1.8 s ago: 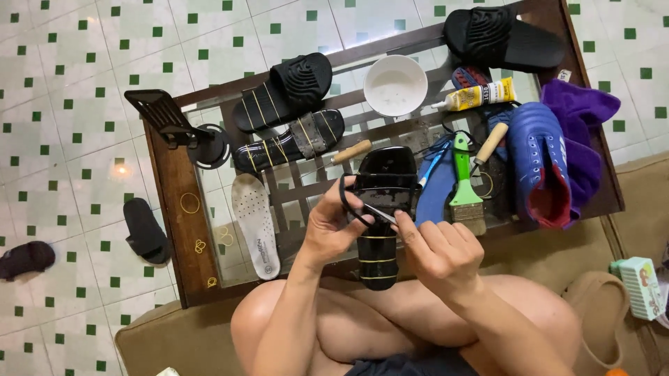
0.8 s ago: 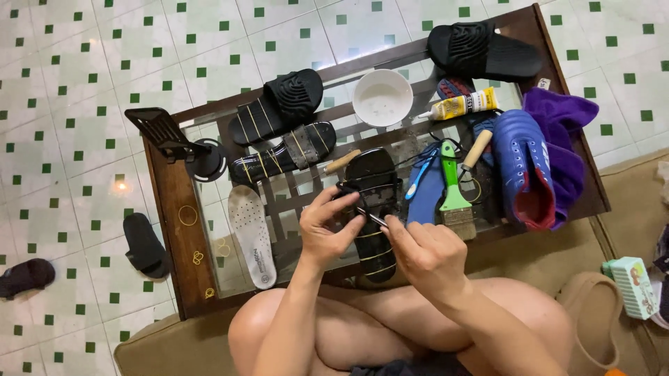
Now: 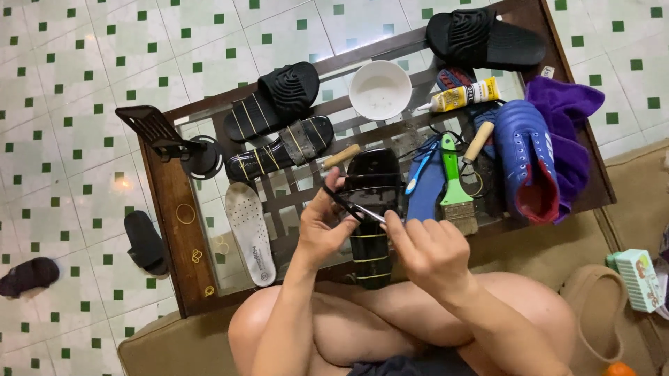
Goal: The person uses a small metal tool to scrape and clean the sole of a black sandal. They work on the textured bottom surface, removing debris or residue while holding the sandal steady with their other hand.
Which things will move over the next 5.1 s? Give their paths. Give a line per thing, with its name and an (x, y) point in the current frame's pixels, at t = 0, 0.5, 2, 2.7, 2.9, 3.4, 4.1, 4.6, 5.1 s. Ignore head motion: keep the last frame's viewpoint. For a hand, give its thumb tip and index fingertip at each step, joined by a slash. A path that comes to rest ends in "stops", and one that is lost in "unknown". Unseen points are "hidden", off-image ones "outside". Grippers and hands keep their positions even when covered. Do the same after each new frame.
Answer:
glossy black sandal with yellow rubber bands: (372, 211) (372, 218) (375, 215) (370, 213) (367, 215) (369, 213) (370, 225) (372, 224) (371, 219)
small metal tool: (373, 215) (382, 224) (373, 222) (370, 220) (371, 220) (374, 219) (386, 226) (382, 225) (379, 221)
left hand: (362, 216)/(335, 169) (359, 229)/(313, 177) (353, 222)/(303, 171) (342, 226)/(316, 163) (352, 219)/(319, 162) (360, 220)/(325, 164) (361, 227)/(334, 167) (364, 228)/(336, 167) (359, 227)/(329, 165)
right hand: (394, 224)/(391, 213) (399, 236)/(399, 227) (403, 226)/(395, 217) (405, 228)/(389, 213) (399, 225)/(387, 215) (396, 226)/(390, 218) (407, 237)/(402, 230) (402, 230)/(403, 229) (401, 229)/(397, 221)

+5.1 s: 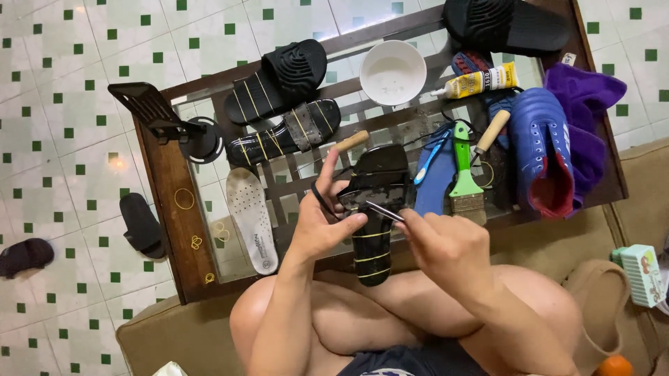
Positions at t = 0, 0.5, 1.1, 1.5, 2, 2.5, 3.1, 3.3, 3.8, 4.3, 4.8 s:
glossy black sandal with yellow rubber bands: (376, 209) (379, 219) (382, 227) (386, 215) (390, 205) (391, 203) (391, 207) (389, 215) (391, 221) (386, 222) (387, 228)
small metal tool: (386, 212) (391, 217) (393, 218) (387, 210) (384, 206) (383, 215) (381, 214) (403, 204) (395, 218) (391, 218) (397, 210)
left hand: (364, 218)/(331, 152) (368, 223)/(341, 155) (371, 230)/(353, 160) (376, 219)/(357, 154) (372, 215)/(363, 170) (374, 214)/(363, 170) (369, 219)/(364, 173) (370, 221)/(364, 174) (368, 228)/(369, 179) (370, 224)/(371, 175) (366, 229)/(365, 181)
right hand: (409, 221)/(404, 212) (411, 228)/(408, 218) (415, 229)/(416, 228) (390, 225)/(392, 213) (389, 224)/(384, 224) (390, 233)/(383, 230) (393, 227)/(388, 223) (426, 207)/(418, 207) (416, 222)/(419, 218) (423, 218)/(413, 218) (422, 213)/(416, 208)

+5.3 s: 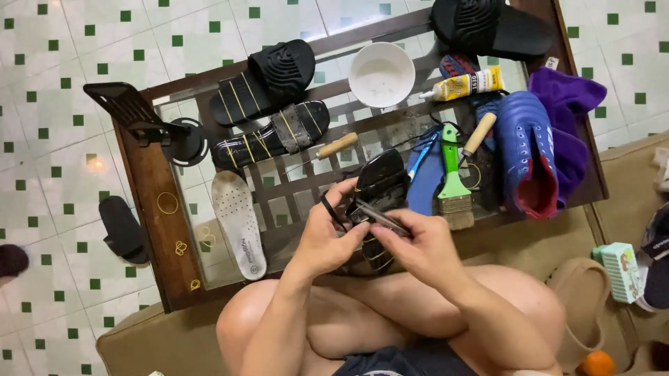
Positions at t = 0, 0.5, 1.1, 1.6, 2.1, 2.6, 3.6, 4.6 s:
glossy black sandal with yellow rubber bands: (378, 209) (381, 208) (383, 214) (381, 204) (384, 208) (381, 214) (384, 206) (392, 215)
small metal tool: (382, 218) (376, 214) (374, 220) (376, 213) (377, 213) (384, 215) (378, 209) (432, 190)
right hand: (377, 234)/(379, 225) (379, 231)/(374, 235) (378, 240)/(376, 234) (377, 231)/(372, 234) (379, 231)/(382, 242) (389, 230)/(384, 226) (374, 230)/(381, 241) (379, 220)/(389, 205)

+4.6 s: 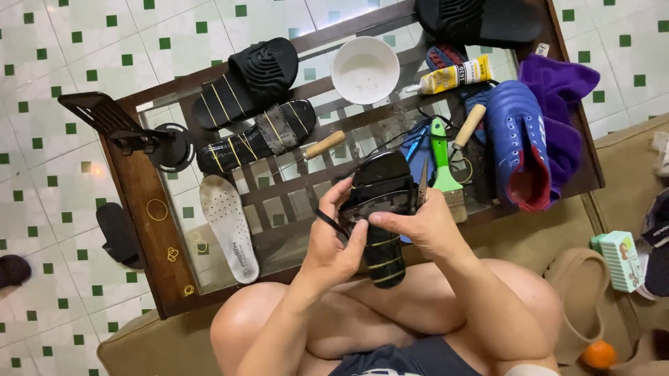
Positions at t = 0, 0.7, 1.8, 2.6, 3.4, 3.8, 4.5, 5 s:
glossy black sandal with yellow rubber bands: (382, 213) (386, 205) (372, 212) (373, 218) (370, 218) (369, 215) stops
small metal tool: (422, 186) (430, 175) (449, 146) (384, 210) (376, 209) (370, 206) (360, 210) (384, 208)
left hand: (364, 223)/(349, 177) (277, 192)/(268, 183) (364, 208)/(360, 203) (365, 222)/(365, 204) (361, 218)/(361, 203) (355, 209)/(355, 202) (345, 208)/(348, 192) (350, 211)/(354, 194)
right hand: (369, 218)/(379, 202) (376, 202)/(389, 184) (450, 162)/(428, 163) (406, 213)/(411, 217) (397, 211)/(401, 219) (397, 204)/(392, 207) (391, 209)/(386, 213) (405, 214)/(401, 215)

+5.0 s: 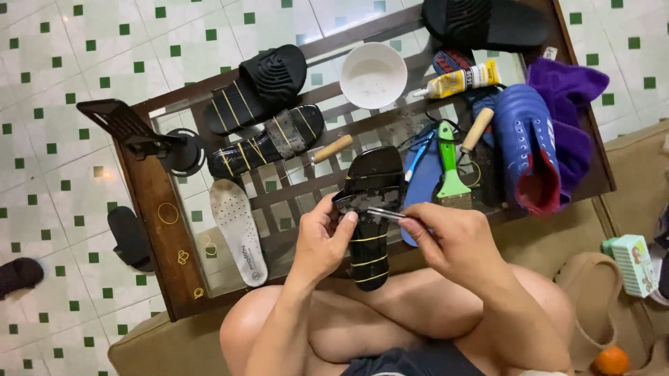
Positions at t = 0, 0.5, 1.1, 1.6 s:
right hand: (409, 220)/(404, 220) (409, 211)/(414, 213) (397, 213)/(398, 210) (396, 211)/(398, 203)

